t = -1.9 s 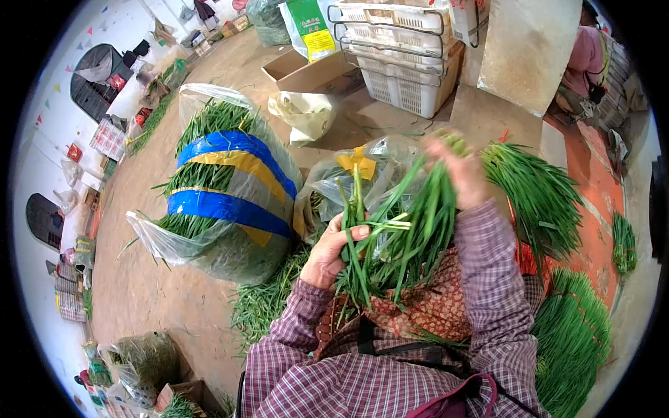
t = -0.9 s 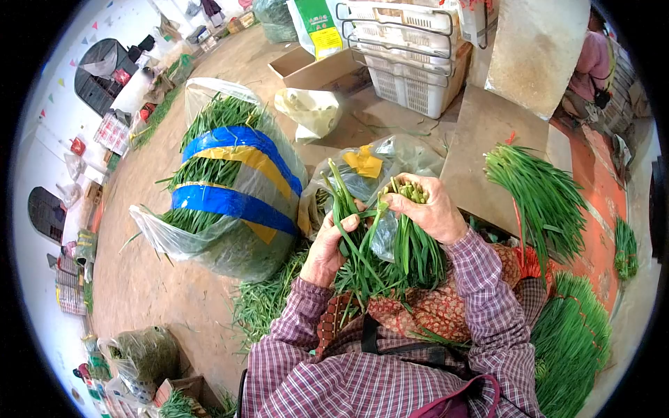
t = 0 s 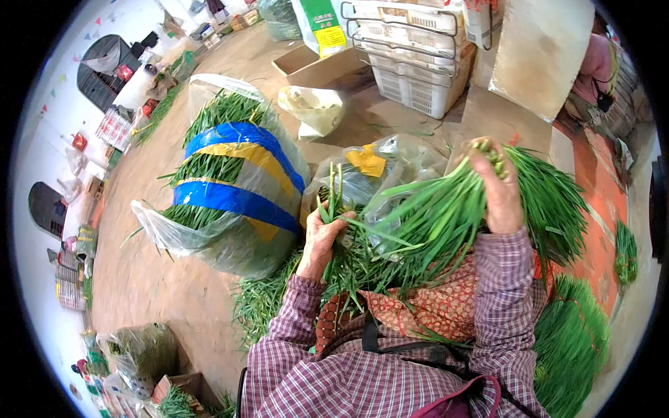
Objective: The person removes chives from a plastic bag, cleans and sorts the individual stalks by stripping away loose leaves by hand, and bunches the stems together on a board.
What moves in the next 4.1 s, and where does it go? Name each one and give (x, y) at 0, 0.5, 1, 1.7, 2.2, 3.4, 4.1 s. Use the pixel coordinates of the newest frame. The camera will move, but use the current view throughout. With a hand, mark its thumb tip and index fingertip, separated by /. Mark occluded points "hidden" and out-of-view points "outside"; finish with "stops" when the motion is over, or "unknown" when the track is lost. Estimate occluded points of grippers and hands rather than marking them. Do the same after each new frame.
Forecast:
bunch of trimmed green chives: (452, 201) (415, 224) (434, 216) (457, 244) (456, 240) (457, 246) (460, 247)
few loose chive stalks: (337, 222) (372, 220) hidden hidden hidden hidden hidden
left hand: (353, 214)/(348, 205) (396, 228)/(391, 213) (365, 241)/(361, 229) (407, 210)/(411, 197) (428, 224)/(423, 206) (435, 220)/(439, 210) (393, 191)/(401, 186)
right hand: (469, 155)/(463, 152) (386, 185)/(391, 171) (431, 170)/(427, 163) (464, 188)/(454, 184) (452, 183)/(447, 185) (452, 188)/(444, 184) (433, 205)/(436, 200)

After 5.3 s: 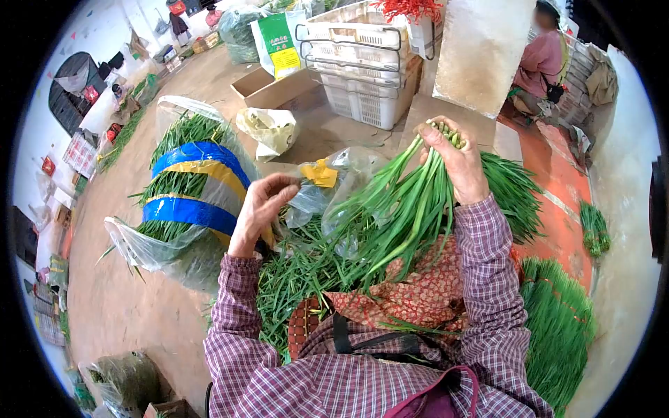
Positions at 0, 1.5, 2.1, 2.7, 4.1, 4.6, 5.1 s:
bunch of trimmed green chives: (420, 190) (370, 215) (366, 222) (413, 261) (546, 135) (486, 159) (488, 157)
left hand: (297, 193)/(299, 181) (397, 172)/(392, 166) (437, 238)/(442, 222) (471, 308)/(471, 303) (479, 190)/(489, 144) (461, 203)/(471, 174) (460, 177)/(479, 142)
right hand: (420, 133)/(416, 133) (404, 195)/(409, 187) (466, 252)/(463, 243) (496, 287)/(498, 278) (551, 168)/(562, 130) (482, 178)/(482, 153) (484, 175)/(486, 150)

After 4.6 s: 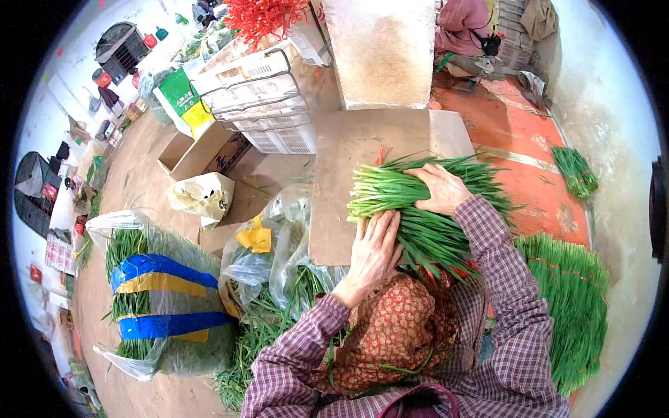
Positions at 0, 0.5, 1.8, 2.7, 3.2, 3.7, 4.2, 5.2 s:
bunch of trimmed green chives: (413, 188) (414, 189) (427, 195) stops
clear plastic bag with yellow tape: (268, 246) (268, 246) (266, 248) (276, 233) (271, 233) (274, 234) (276, 236) (275, 229)
bunch of chives with pale stems: hidden hidden hidden (278, 256) (278, 256) (278, 256) (283, 256) (295, 260)
left hand: (397, 249)/(398, 213) (390, 214)/(399, 165) (252, 249)/(253, 245) (325, 326)/(330, 310) (250, 371)/(249, 366) (337, 255)/(325, 230) (337, 251)/(334, 236) (339, 258)/(341, 249)
right hand: (419, 204)/(412, 170) (420, 200)/(416, 164) (269, 250)/(251, 216) (269, 168)/(272, 160) (268, 164)/(271, 165) (263, 161)/(265, 161) (260, 161)/(261, 161) (266, 169)/(266, 169)

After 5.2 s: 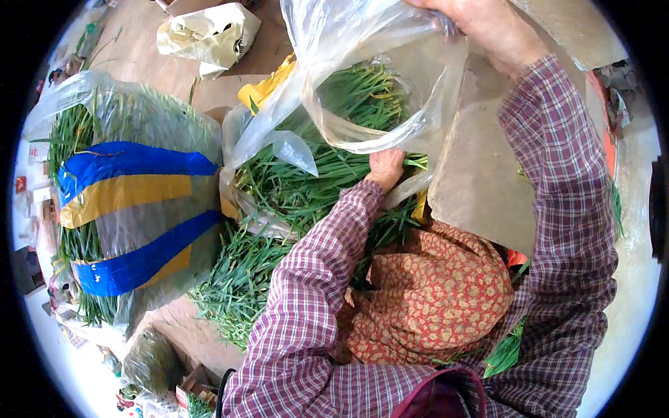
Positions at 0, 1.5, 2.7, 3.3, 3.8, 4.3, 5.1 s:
clear plastic bag with yellow tape: (350, 110) (332, 117) stops
bunch of chives with pale stems: (361, 169) hidden outside outside outside outside outside
left hand: (396, 165)/(400, 152) (320, 349)/(295, 223) (323, 396)/(318, 380) (291, 380)/(275, 360) (331, 399)/(317, 370) (312, 379)/(298, 343) (291, 377)/(278, 341)
right hand: outside (208, 341)/(177, 248) outside (567, 331)/(582, 322) outside (477, 330)/(487, 317) outside

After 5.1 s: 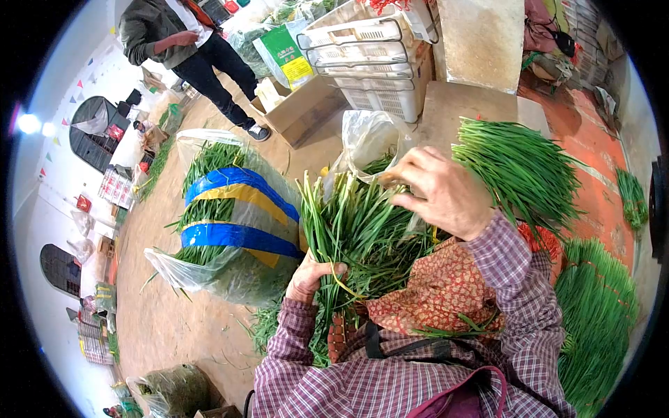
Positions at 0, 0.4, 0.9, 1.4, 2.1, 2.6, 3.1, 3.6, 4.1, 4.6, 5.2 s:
bunch of chives with pale stems: (334, 232) (324, 229) (338, 229) (343, 229) (345, 237) (347, 238) (324, 240) (331, 238) (324, 237) (365, 202) (374, 222)
left hand: (343, 269)/(341, 245) (334, 266)/(333, 243) (355, 266)/(350, 243) (348, 271)/(353, 244) (339, 278)/(350, 253) (337, 277)/(345, 259) (313, 272)/(326, 266) (327, 276)/(347, 254) (321, 271)/(338, 267) (374, 239)/(351, 202) (382, 271)/(380, 239)
right hand: (398, 198)/(401, 179) (449, 176)/(454, 168) (383, 182)/(385, 176) (375, 183)/(380, 175) (407, 154)/(415, 146) (383, 173)/(386, 175) (414, 201)/(417, 165) (377, 227)/(374, 218) (442, 189)/(445, 177) (357, 230)/(364, 187) (370, 230)/(362, 215)

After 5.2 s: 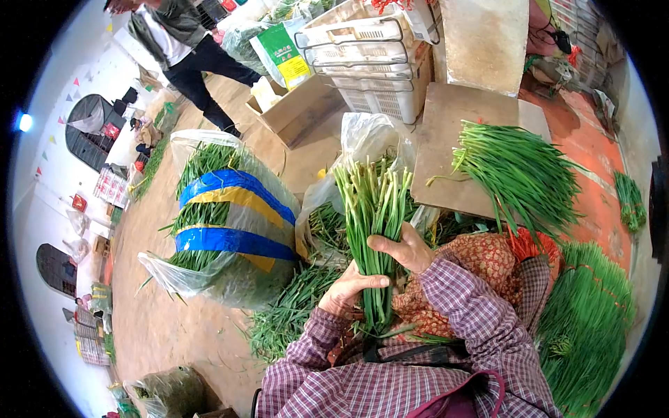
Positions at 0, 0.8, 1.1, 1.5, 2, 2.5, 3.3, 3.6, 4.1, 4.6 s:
bunch of chives with pale stems: (374, 230) (356, 229) (353, 227) (355, 223) (362, 218) (377, 185) (378, 184) (360, 190) (348, 219) (356, 220)
left hand: (382, 280)/(379, 246) (376, 275)/(372, 251) (370, 265)/(367, 252) (374, 262)/(368, 248) (375, 253)/(370, 238) (377, 245)/(369, 224) (383, 242)/(372, 220) (368, 246)/(367, 225) (365, 251)/(364, 235) (374, 259)/(370, 239)
right hand: (371, 239)/(362, 223) (387, 208)/(392, 196) (429, 181)/(421, 188) (395, 211)/(397, 205) (392, 259)/(394, 251) (364, 233)/(364, 217) (373, 218)/(386, 213) (362, 287)/(361, 279) (399, 215)/(401, 208) (392, 206)/(393, 197)

